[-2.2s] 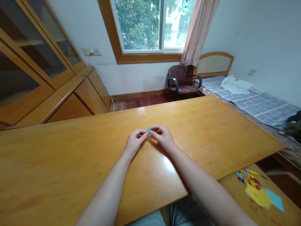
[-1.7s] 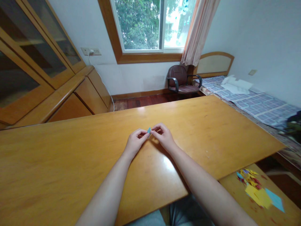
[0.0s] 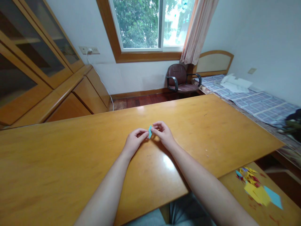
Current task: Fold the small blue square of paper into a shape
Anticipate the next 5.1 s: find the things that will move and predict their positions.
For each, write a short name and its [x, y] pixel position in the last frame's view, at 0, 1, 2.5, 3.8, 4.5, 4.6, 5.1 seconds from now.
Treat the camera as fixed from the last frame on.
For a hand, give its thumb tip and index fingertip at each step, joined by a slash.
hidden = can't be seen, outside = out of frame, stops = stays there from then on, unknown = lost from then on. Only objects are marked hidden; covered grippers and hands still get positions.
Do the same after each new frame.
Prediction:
left hand: [149, 133]/[148, 134] [146, 132]/[147, 131] [147, 132]/[146, 133] [145, 131]/[144, 130] stops
right hand: [152, 129]/[154, 126] [151, 132]/[149, 131] [152, 132]/[149, 133] [152, 132]/[150, 131] [152, 131]/[150, 129] [151, 132]/[150, 129] [149, 134]/[148, 133]

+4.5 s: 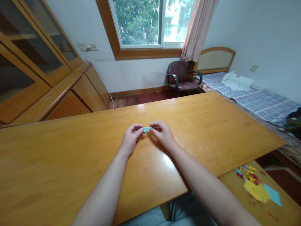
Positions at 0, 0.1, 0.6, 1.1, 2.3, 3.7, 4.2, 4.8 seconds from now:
right hand: [152, 130]/[150, 127] [151, 130]/[149, 128] [148, 132]/[147, 132] [148, 132]/[146, 132] [150, 130]/[149, 131] [149, 130]/[149, 132] [149, 131]/[149, 131] [149, 131]/[149, 127]

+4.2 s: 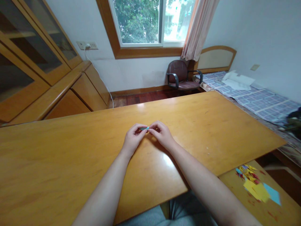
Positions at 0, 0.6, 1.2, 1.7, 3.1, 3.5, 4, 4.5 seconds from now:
left hand: [147, 130]/[147, 128] [146, 130]/[145, 129] [148, 131]/[146, 129] [148, 131]/[146, 128] [149, 131]/[146, 129] [148, 131]/[146, 129] [149, 132]/[149, 131] [150, 132]/[150, 133]

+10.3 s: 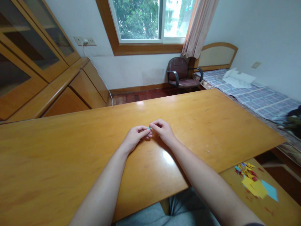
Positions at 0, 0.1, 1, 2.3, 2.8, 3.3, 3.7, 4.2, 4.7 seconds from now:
small blue folded paper: [149, 129] [149, 129] [148, 127] [148, 129] [145, 125] [145, 123] [144, 124] stops
left hand: [151, 130]/[151, 132] [151, 131]/[151, 133] [150, 130]/[151, 132] [152, 132]/[150, 134] [147, 127]/[148, 129] [146, 127]/[146, 128] [146, 127]/[145, 130] stops

